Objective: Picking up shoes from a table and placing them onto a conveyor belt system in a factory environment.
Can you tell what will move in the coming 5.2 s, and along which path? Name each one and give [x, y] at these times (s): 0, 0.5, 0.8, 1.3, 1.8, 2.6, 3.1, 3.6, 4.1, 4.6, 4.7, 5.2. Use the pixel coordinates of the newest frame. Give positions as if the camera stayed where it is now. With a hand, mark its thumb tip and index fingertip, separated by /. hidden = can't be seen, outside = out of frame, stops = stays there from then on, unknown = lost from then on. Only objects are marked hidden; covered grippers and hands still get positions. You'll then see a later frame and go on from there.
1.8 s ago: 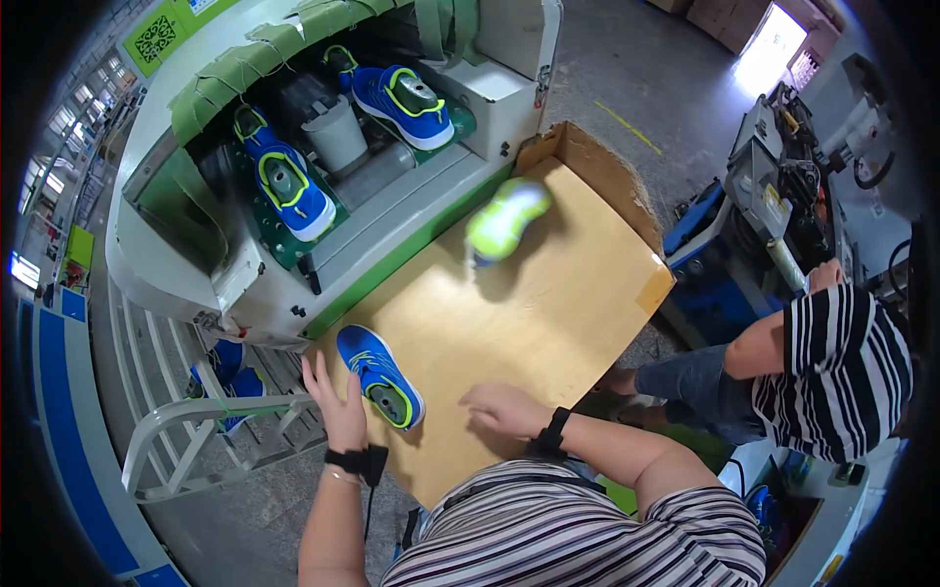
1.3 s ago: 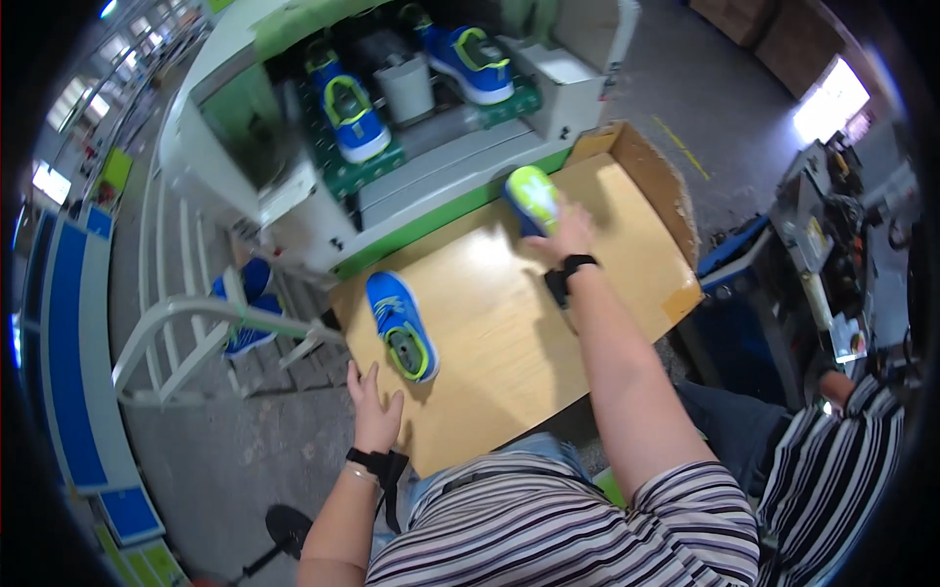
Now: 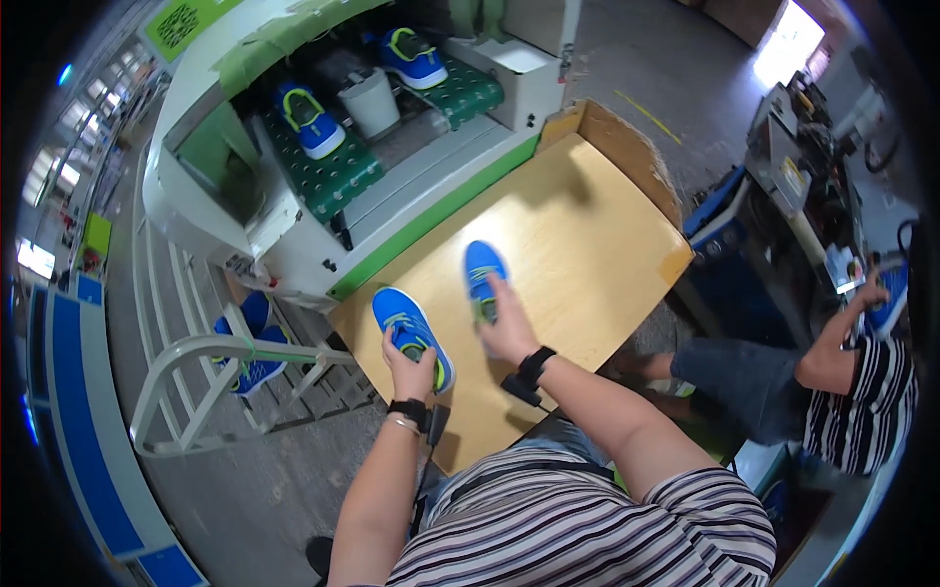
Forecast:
blue sneaker with lime trim: [410, 336] [453, 409] stops
blue sneaker with lime trim: [486, 286] [473, 352] stops
left hand: [430, 350]/[388, 328] [442, 383]/[432, 340] [474, 381]/[479, 347] [483, 352]/[474, 313] [485, 359]/[480, 327] stops
right hand: [485, 320]/[493, 274] [505, 406]/[523, 386] [512, 537]/[514, 537] [495, 541]/[494, 543] [502, 539]/[500, 541] [496, 537]/[496, 538] stops

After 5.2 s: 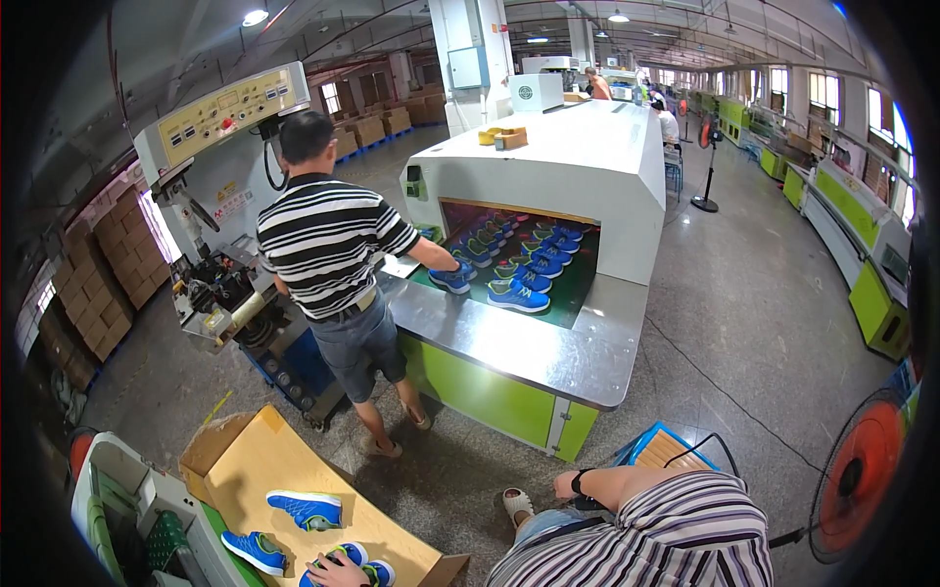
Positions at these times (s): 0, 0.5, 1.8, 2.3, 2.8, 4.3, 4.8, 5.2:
blue sneaker with lime trim: [305, 508] [305, 508] [305, 508] [305, 508] [290, 505] [139, 540] stops
blue sneaker with lime trim: [448, 276] [448, 276] [448, 276] [448, 276] [448, 276] [221, 498] [279, 543] [170, 539]
left hand: [338, 552]/[318, 556] [338, 553]/[318, 557] [343, 549]/[324, 554] [347, 550]/[327, 554] [289, 552]/[266, 559] outside [324, 529]/[304, 556] [241, 571]/outside
right hand: [556, 496]/[562, 495] [556, 494]/[561, 493] [563, 486]/[568, 482] [534, 481]/[533, 480] [349, 533]/[315, 517] [252, 503]/[228, 480] [365, 508]/[347, 509] [358, 568]/[322, 565]

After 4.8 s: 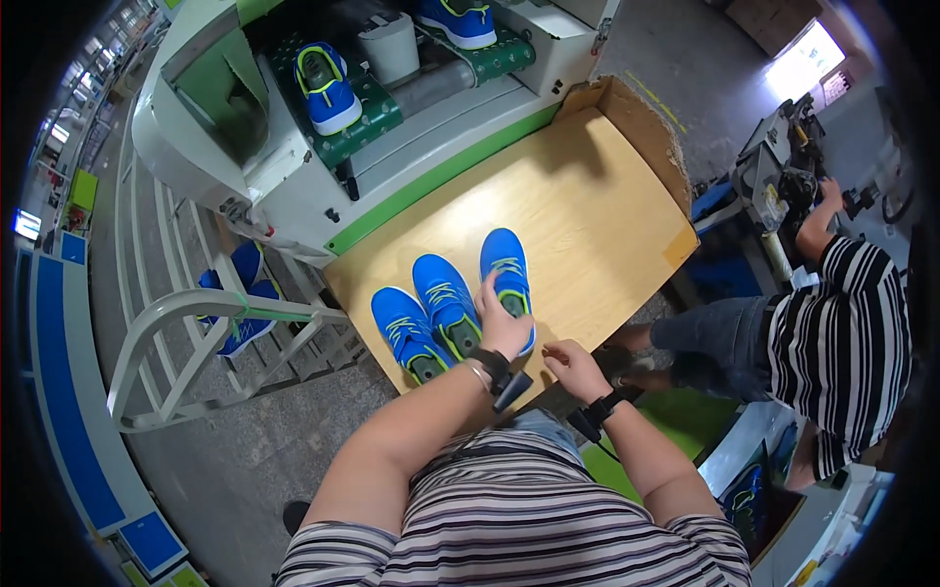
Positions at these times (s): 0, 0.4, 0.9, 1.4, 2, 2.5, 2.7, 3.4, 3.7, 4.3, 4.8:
blue sneaker with lime trim: [410, 338] [410, 338] [410, 338] [410, 338] [410, 338] [410, 338] [410, 338] [410, 338] [413, 333] [497, 337] [529, 181]
blue sneaker with lime trim: [448, 305] [455, 313] [503, 332] [509, 265] [482, 37] outside stops
blue sneaker with lime trim: [507, 282] [430, 197] [371, 152] [361, 136] [360, 123] [333, 120] [315, 64] stops
blue sneaker with lime trim: hidden hidden [804, 244] [804, 244] [804, 244] [475, 234] [520, 290] [471, 298] [356, 338] [382, 153] [371, 120]
left hand: [527, 315]/[490, 272] [444, 228]/[388, 177] [392, 158]/[329, 130] [378, 139]/[317, 115] [376, 104]/[316, 97] [340, 86]/[295, 93] [416, 168]/[361, 125] [467, 321]/[453, 286] [344, 374]/[333, 323] [379, 166]/[342, 158] [384, 151]/[326, 133]
right hand: [545, 367]/[550, 336] [463, 347]/[474, 298] [524, 373]/[527, 328] [541, 284]/[547, 263] [493, 37]/[514, 11] [494, 263]/[511, 210] [549, 282]/[552, 246] [520, 331]/[519, 316] [420, 377]/[416, 319] [522, 377]/[525, 331] [573, 202]/[582, 165]

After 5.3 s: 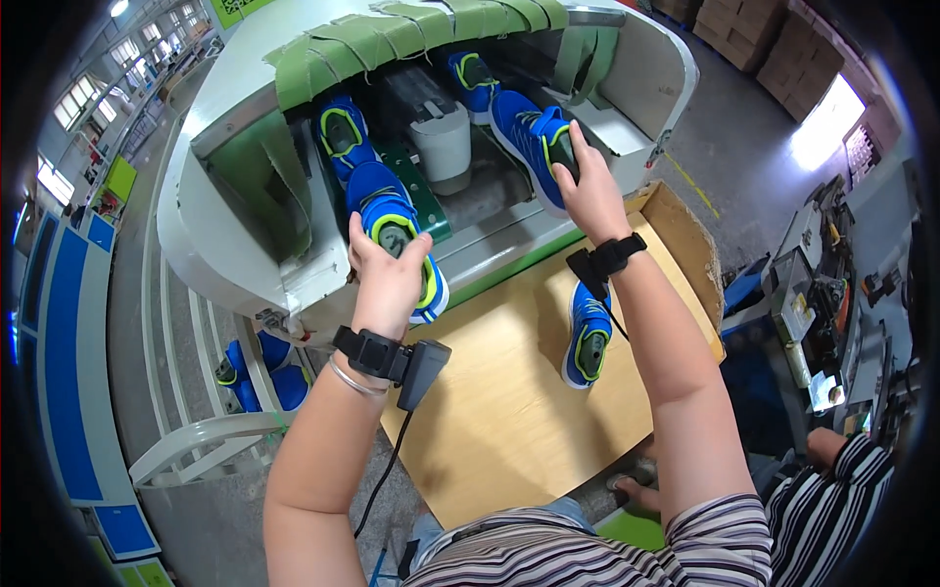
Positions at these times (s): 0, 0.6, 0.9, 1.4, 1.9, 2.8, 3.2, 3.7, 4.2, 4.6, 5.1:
blue sneaker with lime trim: [535, 144] [510, 110] stops
blue sneaker with lime trim: [395, 238] [382, 218] [350, 162] stops
blue sneaker with lime trim: [587, 333] [581, 335] [500, 405] [509, 435] stops
left hand: [424, 238]/[354, 219] [385, 197]/[359, 183] [426, 358]/[396, 311] [426, 457]/[437, 396] [446, 444]/[448, 379] [451, 446]/[454, 382] [452, 446]/[454, 384] [454, 453]/[458, 392] [451, 473]/[456, 408] [444, 479]/[447, 414] [446, 481]/[450, 415]
right hand: [560, 167]/[577, 124] [570, 363]/[589, 324] [497, 447]/[491, 405] [531, 527]/[558, 517] outside [470, 580]/[470, 581] [465, 582]/[467, 581] [463, 583]/[470, 581] outside outside [480, 584]/[486, 582]

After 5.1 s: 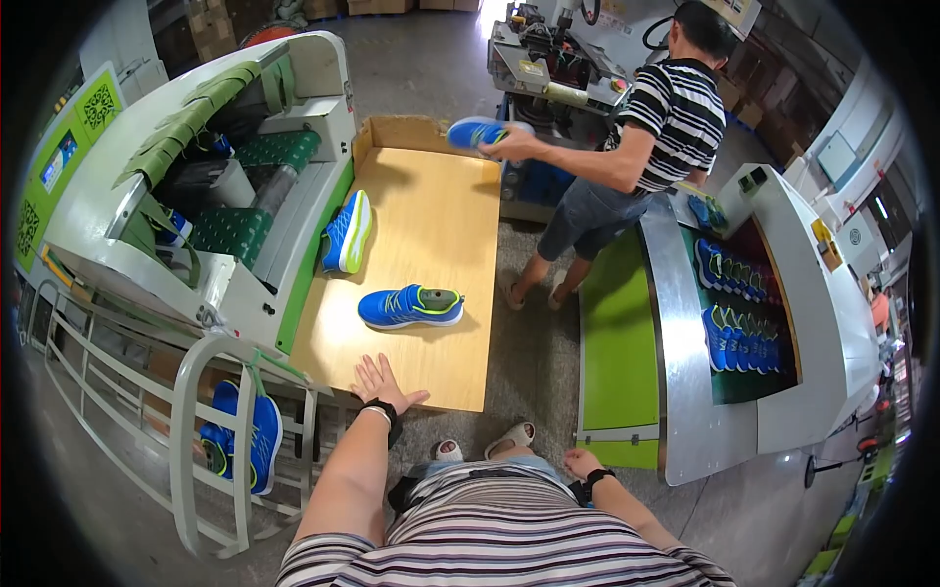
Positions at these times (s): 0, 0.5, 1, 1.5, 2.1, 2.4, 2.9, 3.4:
blue sneaker with lime trim: [347, 233] [347, 233] [347, 233] [346, 240] [325, 213] [214, 218] stops
blue sneaker with lime trim: [488, 135] [488, 135] [488, 135] [408, 209] [373, 178] [269, 131] [270, 140] [270, 140]
right hand: [563, 459]/[566, 455] [565, 469]/[567, 468] [541, 364]/[540, 359] [430, 244]/[433, 223] [401, 193]/[403, 185] [278, 146]/[278, 124] [483, 303]/[472, 282] [544, 433]/[546, 429]

